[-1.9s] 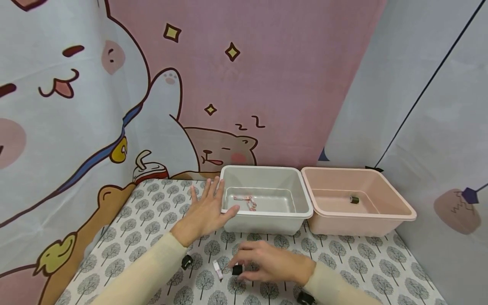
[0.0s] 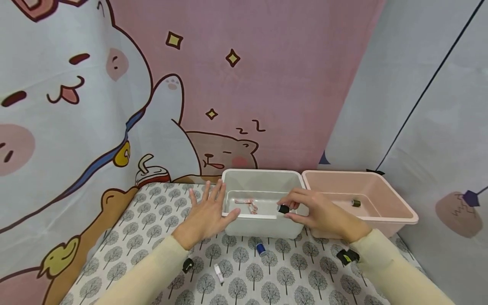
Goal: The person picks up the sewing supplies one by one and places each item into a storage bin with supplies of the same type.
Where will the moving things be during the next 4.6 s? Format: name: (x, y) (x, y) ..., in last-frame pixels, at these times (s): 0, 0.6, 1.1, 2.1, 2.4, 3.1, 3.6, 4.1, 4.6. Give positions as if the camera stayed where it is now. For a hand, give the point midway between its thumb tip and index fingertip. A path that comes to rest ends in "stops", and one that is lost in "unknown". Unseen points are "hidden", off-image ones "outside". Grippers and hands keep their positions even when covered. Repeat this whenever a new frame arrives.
black thread spool: (284, 208) (298, 192) (311, 180) (328, 174) (331, 174) (333, 202) stops
right hand: (288, 212) (303, 195) (315, 182) (333, 176) (336, 176) (334, 175) (329, 178) (327, 186) (319, 199)

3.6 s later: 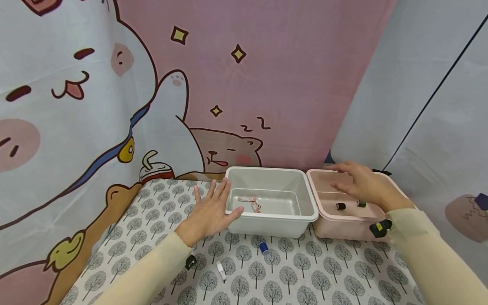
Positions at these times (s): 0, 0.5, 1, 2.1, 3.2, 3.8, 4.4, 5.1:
right hand: (335, 178) (332, 186) (324, 199) (295, 234) (269, 251) (265, 254) (268, 250) (274, 247)

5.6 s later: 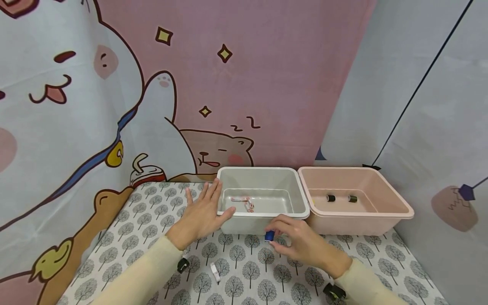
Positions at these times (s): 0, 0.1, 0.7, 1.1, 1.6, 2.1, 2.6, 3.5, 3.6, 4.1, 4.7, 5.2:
blue thread spool: (269, 236) (271, 233) (286, 213) (297, 199) (307, 186) (315, 176) (320, 169) (326, 164) (327, 165) (321, 205) stops
right hand: (273, 238) (275, 236) (290, 217) (302, 201) (311, 187) (318, 178) (323, 170) (329, 167) (330, 168) (331, 172) (328, 172) (324, 175)

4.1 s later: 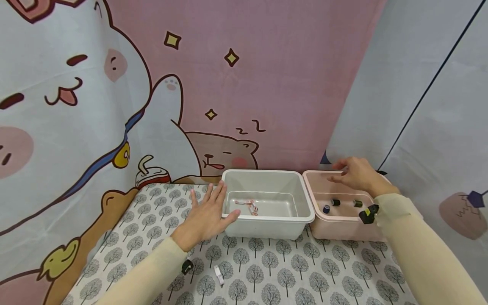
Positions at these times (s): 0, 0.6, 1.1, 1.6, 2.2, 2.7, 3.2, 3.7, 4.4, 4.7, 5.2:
right hand: (336, 175) (333, 176) (329, 179) (323, 188) (310, 205) (293, 220) (276, 238) (255, 261) (240, 275) (235, 276) (229, 278)

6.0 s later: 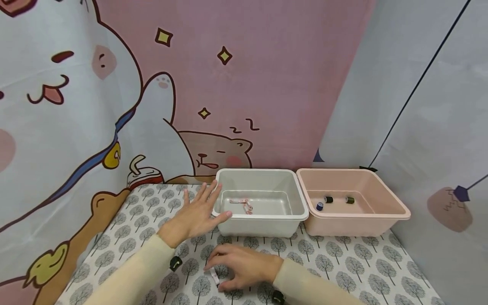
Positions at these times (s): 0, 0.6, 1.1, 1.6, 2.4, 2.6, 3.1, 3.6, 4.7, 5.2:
small white fabric marking pencil: (214, 275) (215, 276) (215, 277) (216, 277) (221, 274) (224, 272) (232, 261) (241, 248) (256, 208) (258, 190)
right hand: (216, 281) (216, 282) (217, 284) (218, 284) (223, 279) (225, 276) (234, 265) (243, 252) (259, 211) (261, 192)

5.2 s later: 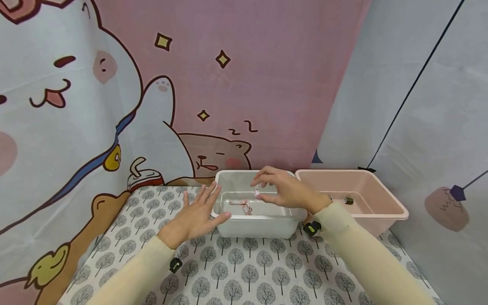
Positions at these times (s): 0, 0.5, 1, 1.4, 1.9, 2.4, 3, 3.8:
small white fabric marking pencil: (256, 191) (257, 181) (260, 175) (261, 174) (256, 207) stops
right hand: (260, 193) (260, 182) (263, 177) (264, 176) (267, 180) (273, 185) (286, 201) (311, 219)

